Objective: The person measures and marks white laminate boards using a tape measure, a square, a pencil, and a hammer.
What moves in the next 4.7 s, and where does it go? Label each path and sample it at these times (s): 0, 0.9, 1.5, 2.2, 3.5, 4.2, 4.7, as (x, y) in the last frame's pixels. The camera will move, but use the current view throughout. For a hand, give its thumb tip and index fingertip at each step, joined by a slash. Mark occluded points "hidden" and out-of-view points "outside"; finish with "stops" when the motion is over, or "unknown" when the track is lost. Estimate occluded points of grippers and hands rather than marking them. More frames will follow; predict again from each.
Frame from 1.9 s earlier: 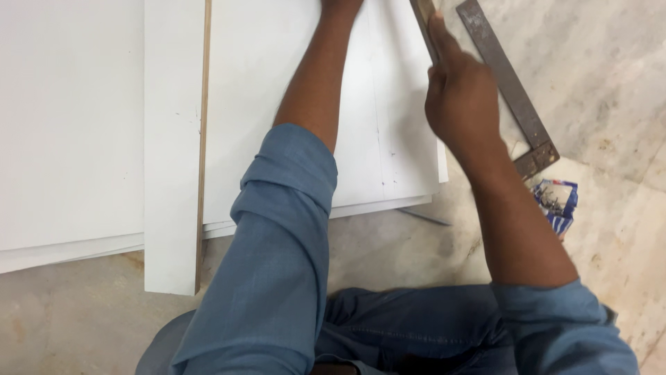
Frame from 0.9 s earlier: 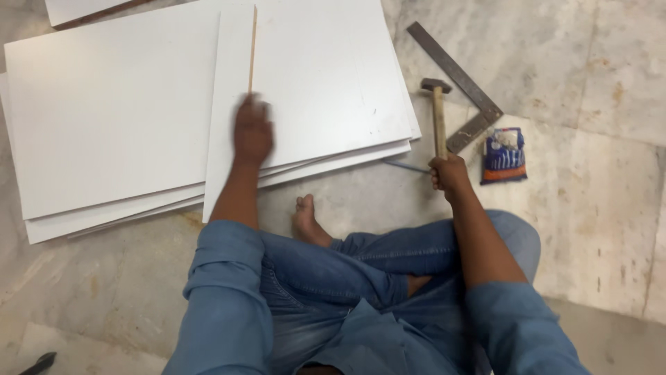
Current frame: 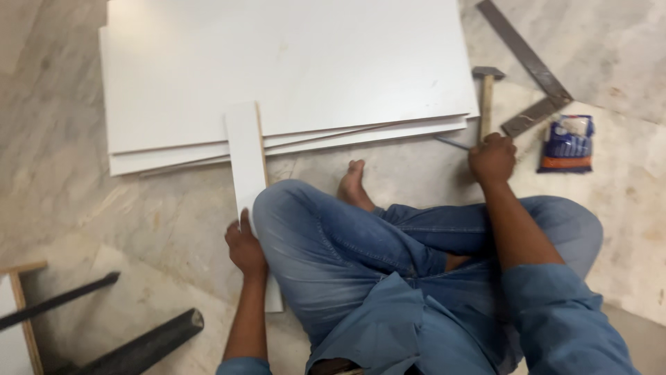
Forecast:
hammer with wooden handle: (486, 115) (470, 127) stops
narrow white laminate strip: (251, 203) (208, 264) stops
large white laminate board: (286, 57) (284, 58) (356, 55) (402, 47) (376, 55) (394, 61) (394, 61)
grey-blue pencil: (453, 144) (453, 144) (453, 144) (453, 144) (453, 144) (439, 153) (434, 167)
left hand: (254, 226)/(241, 208) (269, 164)/(251, 138) (331, 130)/(331, 97) (264, 95)/(218, 92) (302, 98)/(266, 82) (221, 199)/(221, 194) (272, 258)/(259, 241)
right hand: (474, 149)/(485, 142) (454, 106)/(459, 108) (524, 86)/(524, 91) (515, 90)/(512, 93) (492, 142)/(495, 136) (471, 172)/(464, 152) (448, 171)/(452, 166)

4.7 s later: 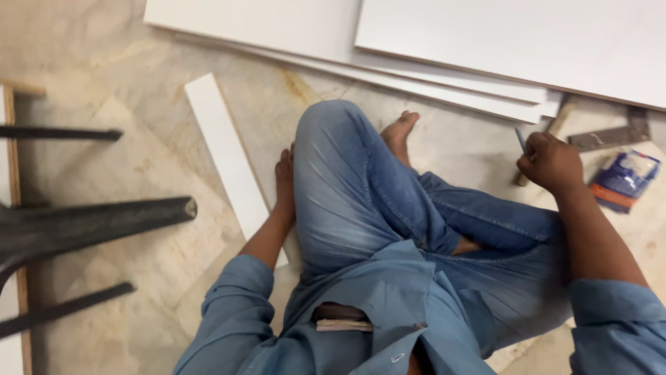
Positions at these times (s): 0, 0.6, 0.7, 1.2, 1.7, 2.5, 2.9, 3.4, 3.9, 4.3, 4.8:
grey-blue pencil: (524, 146) (512, 97) (497, 82) (544, 55) (586, 47) (573, 46) (573, 45) (565, 42) (540, 11) (531, 13) (529, 16)
blue tape measure: hidden (406, 60) (472, 56) (522, 60) (577, 49) (562, 52) (561, 52) (555, 52) (566, 60) stops
left hand: (301, 170)/(295, 148) (423, 84)/(399, 35) (491, 67)/(473, 32) (486, 35)/(481, 36) (368, 15)/(362, 11) (488, 90)/(514, 61) (492, 85)/(527, 58) (497, 91)/(529, 65) (502, 112)/(519, 81) stops
right hand: (524, 157)/(532, 152) (471, 106)/(491, 72) (461, 90)/(485, 36) (501, 70)/(512, 59) (559, 65)/(574, 65) (544, 63)/(564, 58) (542, 64)/(565, 56) (540, 59)/(558, 45) (510, 19)/(505, 14) (499, 29)/(499, 24) (498, 30)/(498, 25)

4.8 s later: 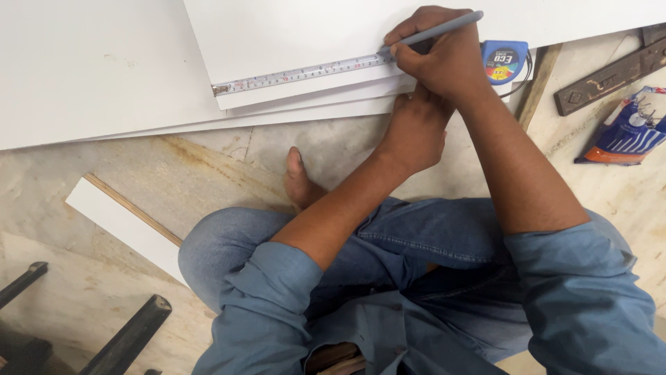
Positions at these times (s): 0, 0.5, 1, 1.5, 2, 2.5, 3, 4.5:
large white laminate board: (375, 21) (375, 21) (375, 21) (375, 21) (375, 21) (375, 21) (375, 21) outside
grey-blue pencil: (432, 32) (434, 33) (435, 29) (454, 25) (452, 27) (451, 27) (481, 29) outside
blue tape measure: (504, 61) (504, 61) (504, 61) (504, 61) (504, 61) (504, 61) (504, 61) (640, 36)
left hand: (437, 133)/(450, 90) (440, 134)/(448, 94) (441, 134)/(450, 91) (444, 134)/(455, 77) (447, 135)/(453, 83) (446, 135)/(451, 85) (445, 128)/(453, 71) (221, 55)/(231, 69)
right hand: (396, 48)/(393, 41) (399, 49)/(395, 42) (399, 43)/(398, 37) (422, 44)/(417, 35) (417, 45)/(414, 34) (415, 45)/(412, 36) (449, 13)/(442, 15) outside

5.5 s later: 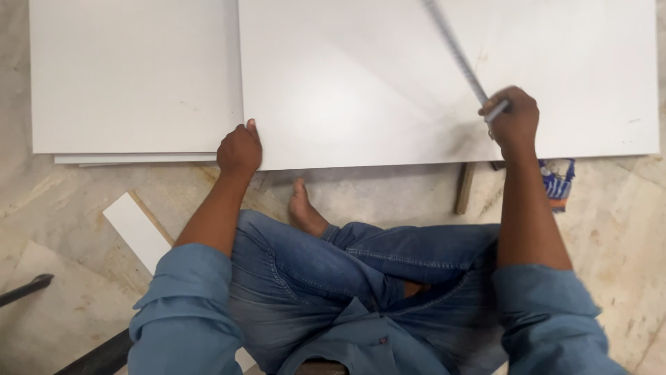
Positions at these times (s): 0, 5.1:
large white laminate board: (442, 71) (419, 66)
left hand: (254, 123)/(248, 141) (387, 24)/(381, 25)

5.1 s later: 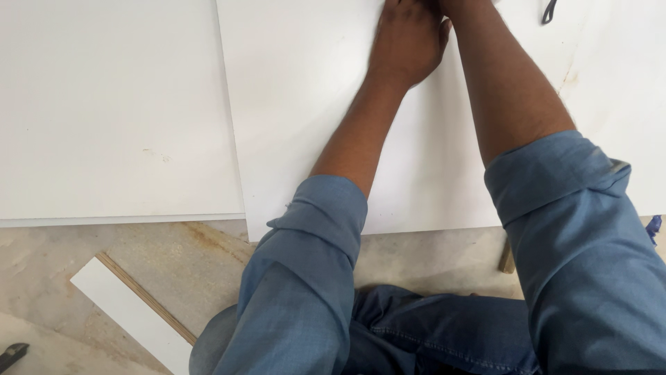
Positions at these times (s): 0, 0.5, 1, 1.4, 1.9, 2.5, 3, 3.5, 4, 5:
narrow white laminate strip: (161, 331) (161, 331) (161, 331) (161, 331) (161, 331) (199, 336) (103, 352) (339, 81) (328, 110) (350, 147)
large white laminate board: (468, 94) (468, 94) (468, 94) (468, 94) (531, 118) (565, 137) stops
grey-blue pencil: hidden hidden outside (453, 90) (424, 261) (432, 283) (434, 289) (434, 286) (422, 273) (391, 247)
blue tape measure: hidden hidden outside (431, 92) (415, 259) (431, 269) (432, 274) (428, 274) (422, 276) (409, 280)
left hand: (447, 21)/(436, 18) (447, 19)/(436, 16) (452, 19)/outside (362, 124)/(352, 85) (282, 144)/(227, 116) (225, 309)/(176, 309) (141, 334)/(65, 334) (380, 28)/outside (348, 91)/(309, 39) (360, 102)/(325, 55)

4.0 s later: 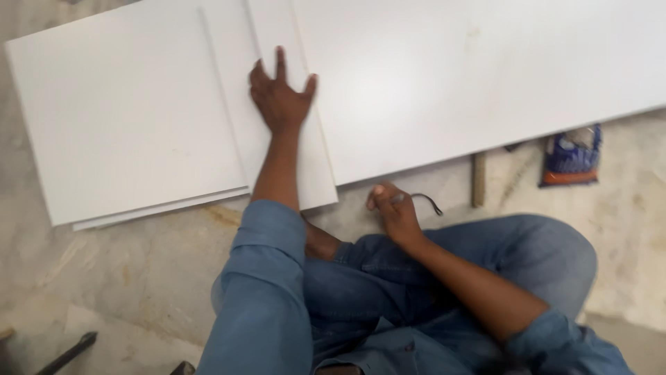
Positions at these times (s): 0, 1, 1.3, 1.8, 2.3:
narrow white laminate strip: (296, 89) (315, 110) stops
grey-blue pencil: (393, 198) (373, 192) stops
left hand: (315, 82)/(279, 51) (330, 92)/(296, 63) stops
right hand: (376, 187)/(372, 201) (349, 193)/(349, 200) stops

